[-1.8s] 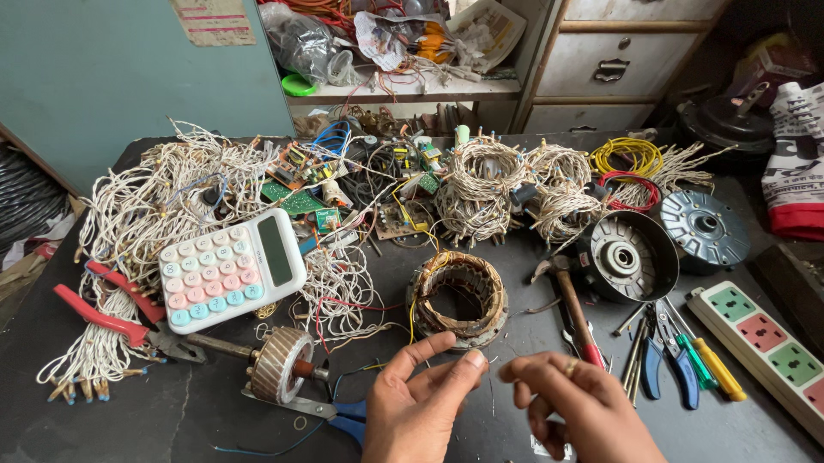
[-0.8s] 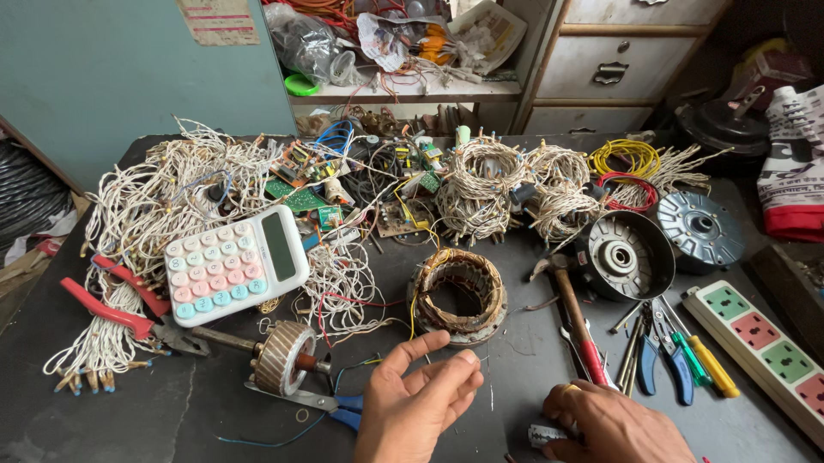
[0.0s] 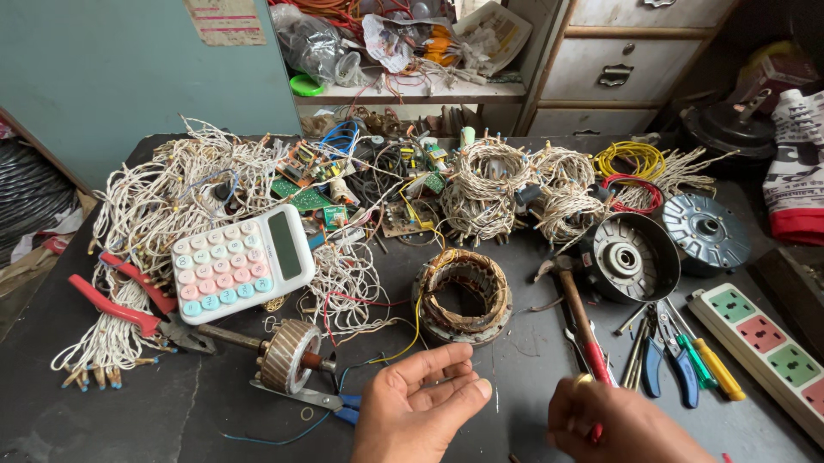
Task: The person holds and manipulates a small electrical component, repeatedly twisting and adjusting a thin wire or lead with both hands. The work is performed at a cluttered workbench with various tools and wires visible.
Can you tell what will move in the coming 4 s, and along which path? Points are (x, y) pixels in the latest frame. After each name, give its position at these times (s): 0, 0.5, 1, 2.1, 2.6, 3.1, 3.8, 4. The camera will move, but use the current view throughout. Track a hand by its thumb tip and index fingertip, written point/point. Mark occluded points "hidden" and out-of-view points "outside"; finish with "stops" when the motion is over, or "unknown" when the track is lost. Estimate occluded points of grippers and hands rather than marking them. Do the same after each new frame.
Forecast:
small steel razor blade: (532, 416) (493, 367) (478, 374) (487, 416) (486, 415) (485, 413) (494, 396) (487, 392)
thin stator lead wire: (471, 365) (476, 364) (474, 373) (478, 391) stops
left hand: (483, 381)/(469, 348) (398, 307)/(466, 357) (372, 311)/(469, 360) (366, 313)/(480, 376) (362, 314)/(483, 377) stops
right hand: (555, 443)/(558, 431) (510, 392)/(499, 367) (503, 400)/(493, 378) (509, 439)/(492, 423) (509, 430)/(489, 414) (510, 432)/(491, 414) (518, 413)/(503, 397) (516, 412)/(502, 396)

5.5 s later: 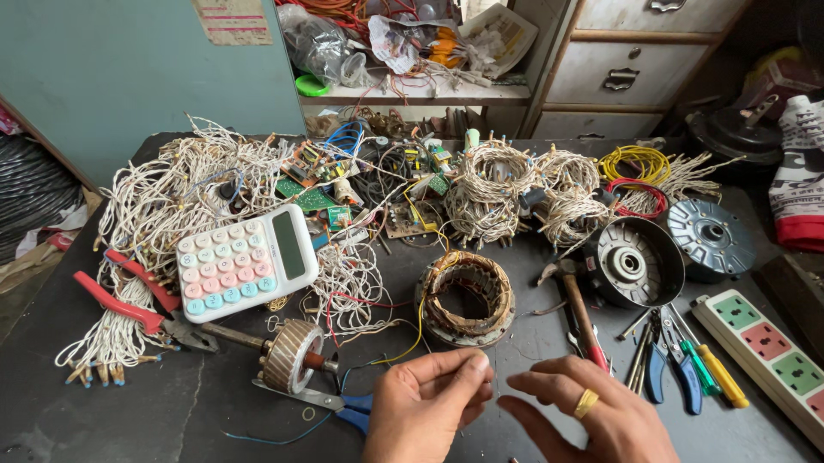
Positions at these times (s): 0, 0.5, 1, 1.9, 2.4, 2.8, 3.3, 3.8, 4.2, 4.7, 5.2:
thin stator lead wire: (493, 377) (492, 380) (494, 376) (494, 381) (486, 376) (487, 374) (485, 378) (485, 378) (481, 381) (467, 390) (465, 390)
left hand: (480, 357)/(482, 359) (482, 359)/(483, 360) (480, 364)/(480, 357) (476, 361)/(479, 353) (478, 362)/(478, 355) (473, 362)/(474, 354) (479, 363)/(476, 355) (478, 363)/(479, 355) (477, 370)/(474, 351) (473, 399)/(460, 357) (473, 398)/(456, 357)
right hand: (511, 405)/(515, 379) (512, 406)/(505, 377) (512, 369)/(506, 395) (524, 386)/(513, 379) (505, 394)/(510, 385) (498, 399)/(505, 370) (501, 376)/(491, 392) (498, 397)/(496, 379) (516, 418)/(511, 414) (547, 448)/(554, 432) (556, 460)/(563, 438)

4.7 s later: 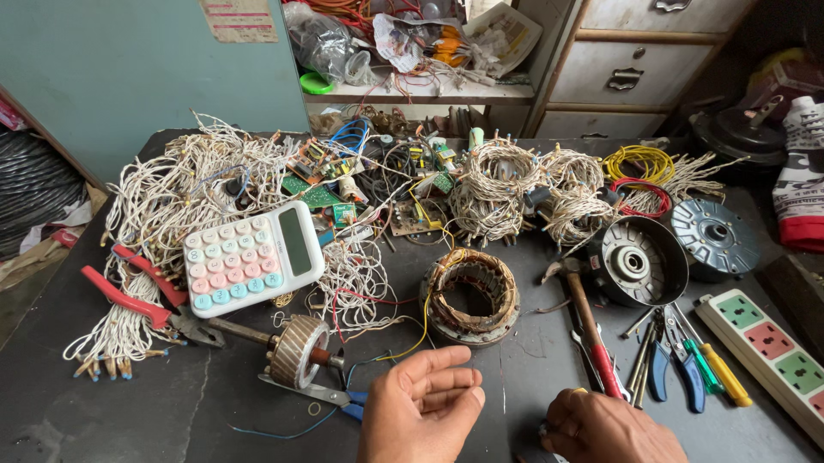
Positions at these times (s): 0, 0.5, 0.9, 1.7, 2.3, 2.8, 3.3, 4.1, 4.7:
small steel razor blade: (551, 437) (550, 436) (538, 421) (484, 382) (476, 391) (478, 386) (479, 381) (513, 373) (534, 368)
thin stator lead wire: (472, 385) (470, 385) (471, 382) (478, 384) (472, 392) (481, 364) (471, 379) (439, 302) (432, 309)
left hand: (478, 394)/(465, 353) (478, 393)/(461, 353) (481, 388)/(462, 345) (479, 386)/(423, 323) (472, 403)/(424, 339) (461, 353)/(440, 344) (461, 361)/(433, 327) (461, 301)/(431, 280) (435, 300)/(426, 293)
right hand: (551, 443)/(558, 428) (559, 456)/(567, 434) (552, 438)/(551, 404) (493, 395)/(489, 366) (482, 403)/(481, 381) (572, 356)/(566, 336) (493, 402)/(496, 378) (542, 386)/(526, 376) (542, 383)/(546, 370)

